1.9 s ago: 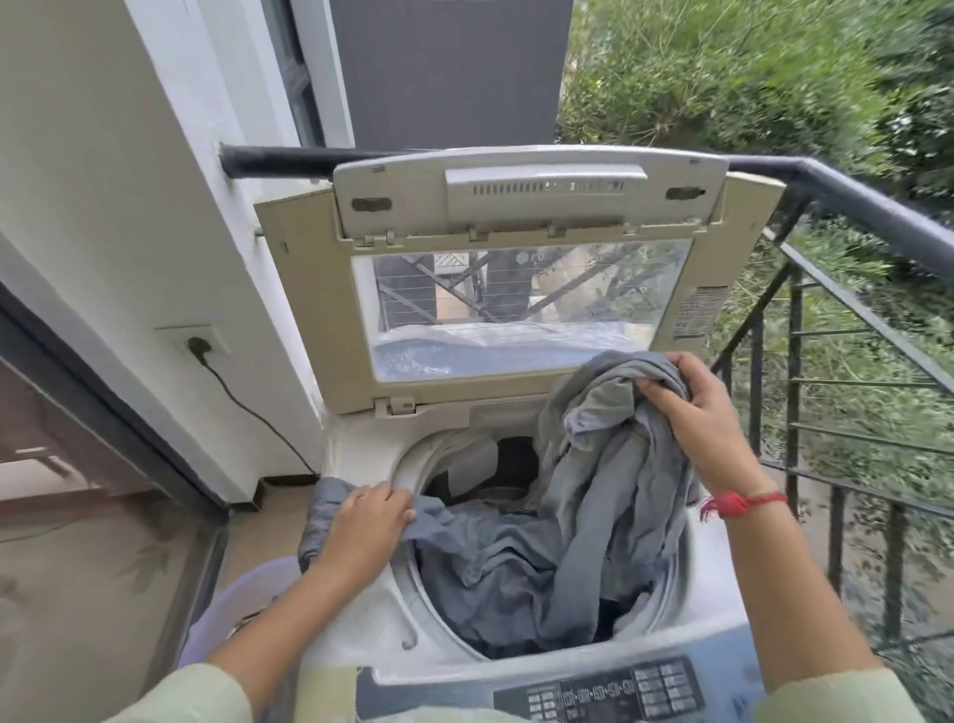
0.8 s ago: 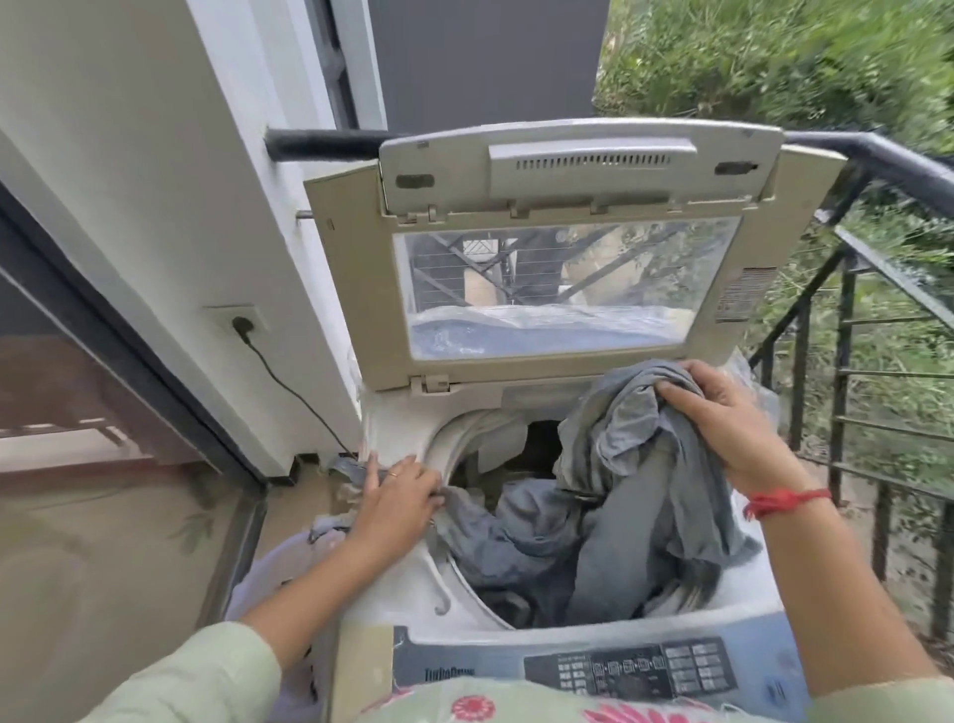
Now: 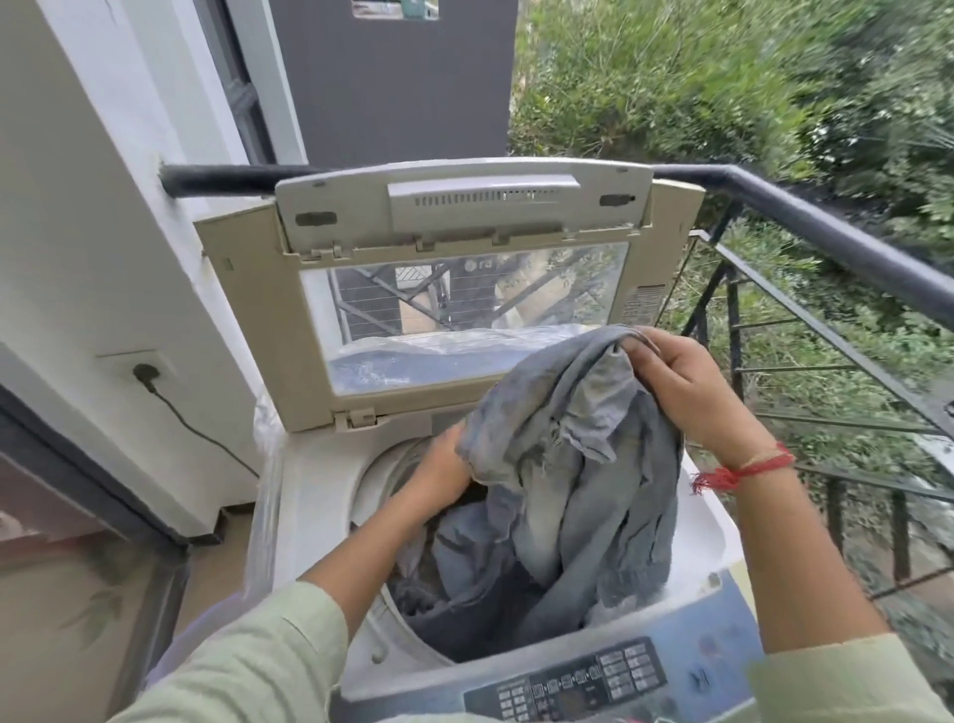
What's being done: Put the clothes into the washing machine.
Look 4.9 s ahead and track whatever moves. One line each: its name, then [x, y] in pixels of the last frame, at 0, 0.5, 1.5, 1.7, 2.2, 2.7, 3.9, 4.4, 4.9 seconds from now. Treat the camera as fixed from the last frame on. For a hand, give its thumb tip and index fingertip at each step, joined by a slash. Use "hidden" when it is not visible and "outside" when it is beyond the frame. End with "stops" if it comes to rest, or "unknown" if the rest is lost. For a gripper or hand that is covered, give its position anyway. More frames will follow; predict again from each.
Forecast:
blue-grey jeans: [574, 484] [507, 444] [494, 585] [488, 578] [497, 565] [524, 562] stops
black printed shirt: [202, 685] [202, 685] [202, 685] [202, 685] [202, 685] [202, 685] [268, 691] [263, 691] [216, 670]
left hand: [501, 445]/[498, 434] [375, 340]/[371, 335] [456, 640]/[442, 553] [457, 612]/[440, 536] [461, 591]/[445, 538] [88, 676]/[78, 661] outside/[201, 705] [205, 721]/[185, 666] [158, 686]/[161, 621]
right hand: [613, 344]/[602, 361] [651, 358]/[629, 304] [535, 595]/[525, 528] [536, 571]/[521, 520] [536, 564]/[526, 519] [253, 544]/[243, 519] [260, 670]/[269, 625] [263, 649]/[264, 655] [173, 609]/[178, 617]

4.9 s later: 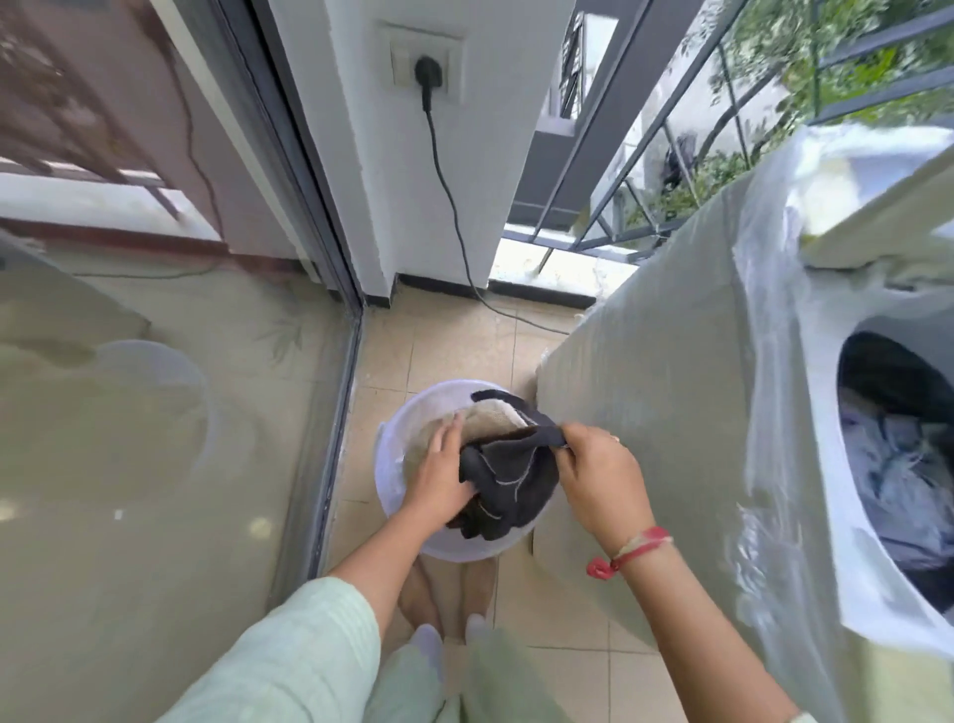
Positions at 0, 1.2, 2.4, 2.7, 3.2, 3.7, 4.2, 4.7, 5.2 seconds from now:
black printed shirt: [510, 477] [557, 476] outside outside outside outside outside [903, 491] [812, 467]
left hand: [479, 483]/[466, 417] [389, 175]/[407, 192] unknown
right hand: [564, 442]/[565, 450] outside outside outside outside outside outside outside/[945, 412] [879, 515]/[856, 435]

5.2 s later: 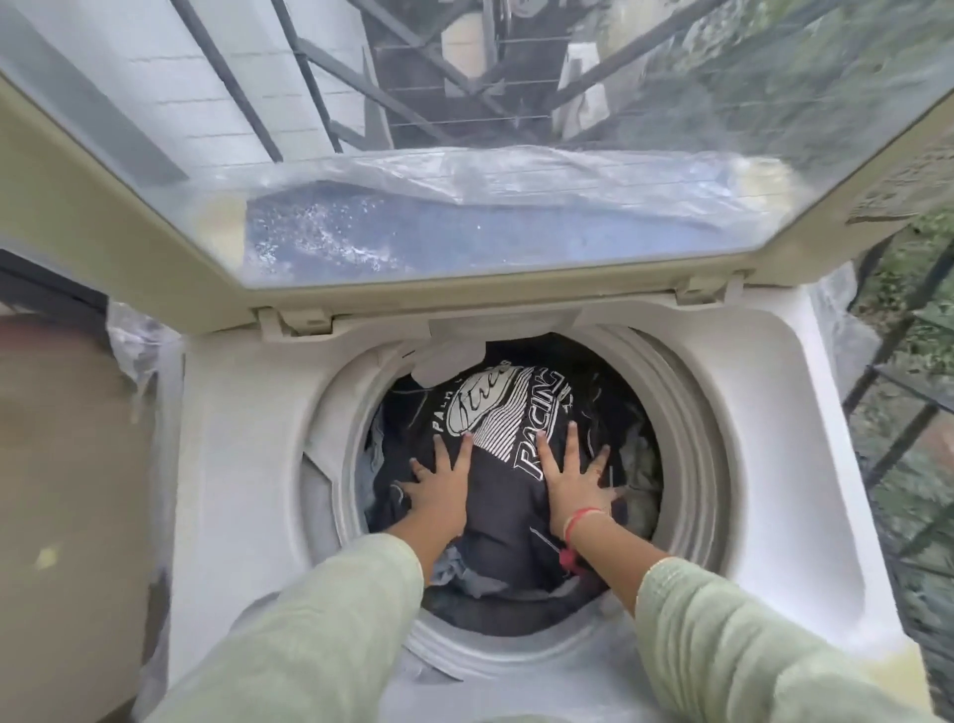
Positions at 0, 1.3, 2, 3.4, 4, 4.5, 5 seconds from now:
black printed shirt: [504, 470] [514, 374] stops
beige cloth: hidden [24, 476] [230, 429] [409, 634] [496, 586] [523, 461] [511, 540]
left hand: [451, 524]/[463, 432] [87, 561]/[90, 545] [171, 466]/[168, 440] outside/[177, 523] [366, 479]/[377, 429] [393, 384]/[453, 364] [486, 578]/[474, 531]
right hand: [569, 510]/[543, 430] [23, 532]/[22, 518] [249, 367]/[255, 360] [763, 559]/[766, 457] [660, 498]/[669, 482] [756, 460]/[765, 464] [561, 572]/[565, 496]

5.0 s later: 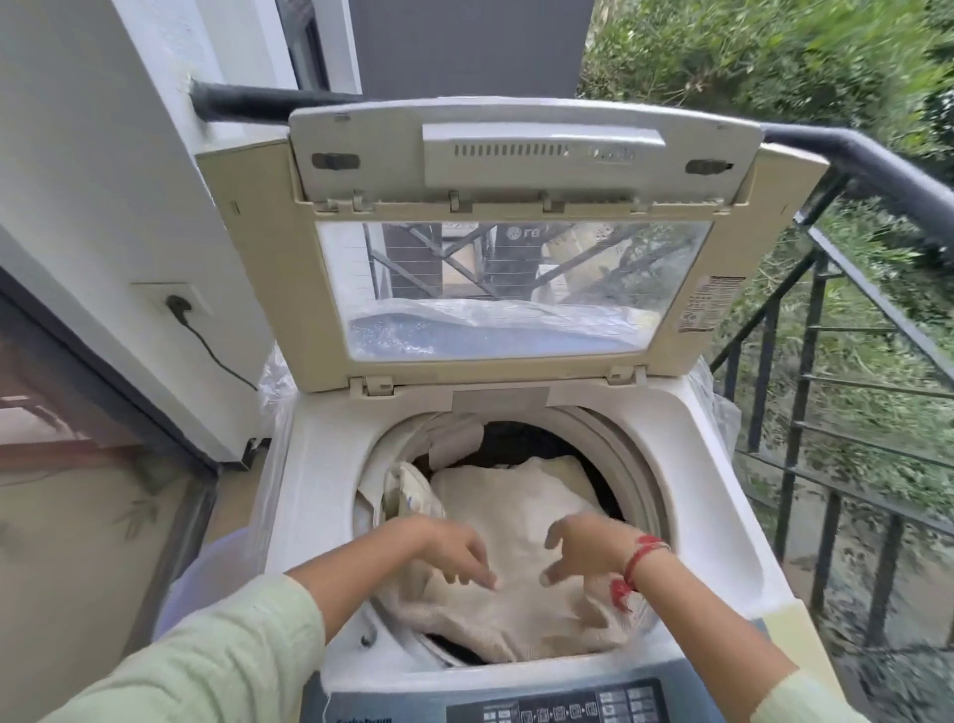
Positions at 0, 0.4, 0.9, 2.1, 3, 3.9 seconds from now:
white cloth: hidden hidden hidden [146, 555] [305, 579] [143, 524]
brown checked cloth: [248, 613] [248, 613] [248, 613] [248, 613] [290, 624] [70, 569]
left hand: [492, 576]/[480, 553] [436, 614]/[467, 526] [442, 612]/[466, 513] [92, 686]/[97, 663] [287, 610]/[292, 596] [67, 522]/[68, 543]
right hand: [549, 577]/[549, 527] [561, 602]/[531, 511] [555, 569]/[527, 499] [106, 626]/[117, 615] [318, 610]/[323, 609] [158, 478]/[152, 491]

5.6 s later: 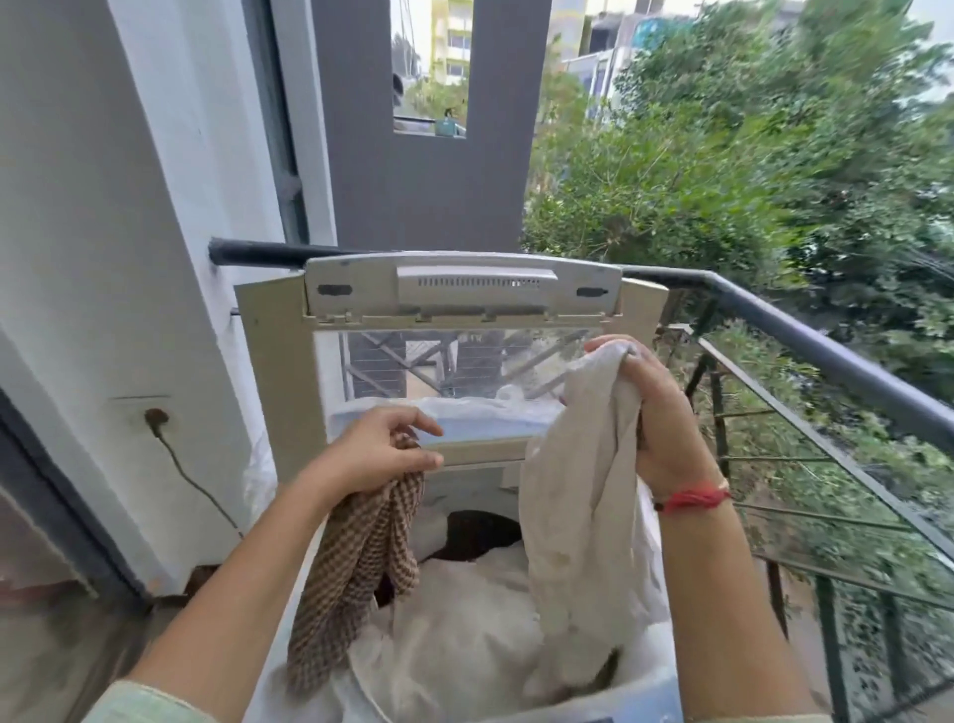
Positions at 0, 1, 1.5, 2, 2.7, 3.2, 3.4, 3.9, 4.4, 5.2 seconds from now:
white cloth: [581, 522] [472, 521] [465, 501] [482, 464] [444, 599] stops
brown checked cloth: [355, 559] [326, 522] [308, 532] [328, 518] [307, 552] [383, 499] [485, 487] [481, 469] [482, 617] [469, 640]
left hand: [455, 462]/[451, 439] [366, 399]/[378, 395] [327, 427]/[341, 401] [328, 436]/[344, 422] [368, 444]/[375, 433] [357, 537]/[377, 473] [369, 565]/[373, 551] [343, 418]/[359, 424] [407, 655]/[380, 646] [420, 684]/[432, 616]
right hand: [596, 350]/[577, 353] [559, 487]/[561, 472] [569, 525]/[572, 501] [600, 423]/[580, 412] [377, 564]/[376, 483] [495, 418]/[502, 418] [603, 377]/[604, 373] [616, 457]/[619, 450] [583, 657]/[591, 652] [535, 665]/[514, 596]

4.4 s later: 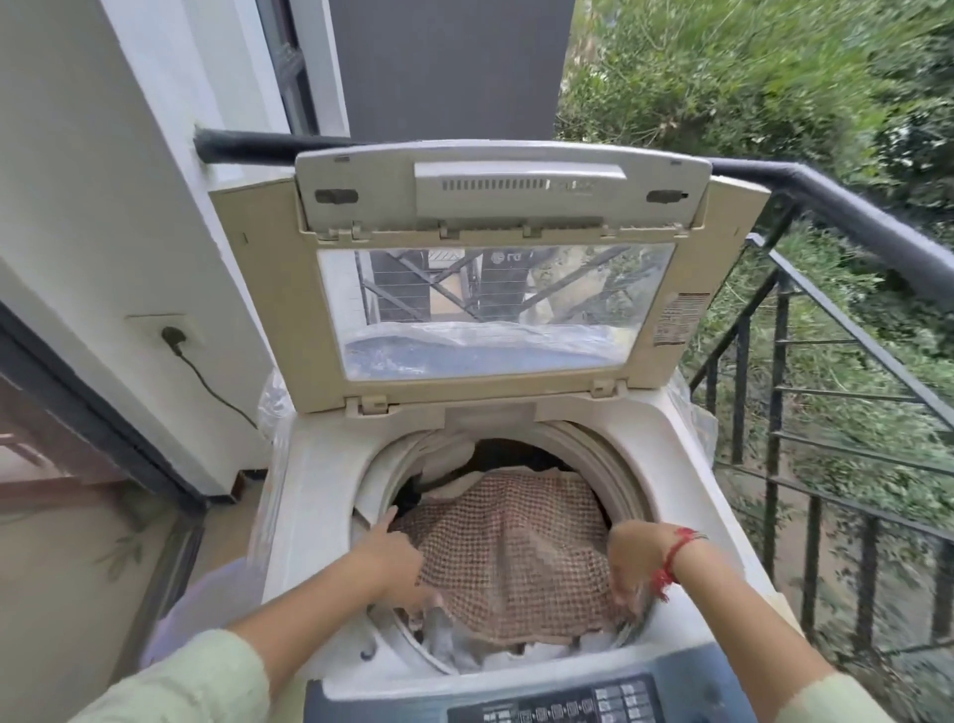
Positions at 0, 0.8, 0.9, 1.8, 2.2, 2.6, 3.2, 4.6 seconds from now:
brown checked cloth: [514, 555] [498, 564] stops
white towel: hidden hidden hidden hidden [287, 660] [287, 660] [288, 650] [139, 432]
left hand: [439, 588]/[412, 574] [451, 599]/[462, 537] [445, 598]/[461, 535] [373, 496]/[376, 475] outside/[19, 711] outside [193, 674]/[201, 662] [29, 547]/[43, 528]
right hand: [618, 597]/[625, 590] [564, 589]/[544, 523] [563, 579]/[541, 520] [428, 505]/[430, 472] [118, 653]/[124, 620] [59, 671]/[77, 652] [268, 662]/[294, 624] outside/[17, 446]

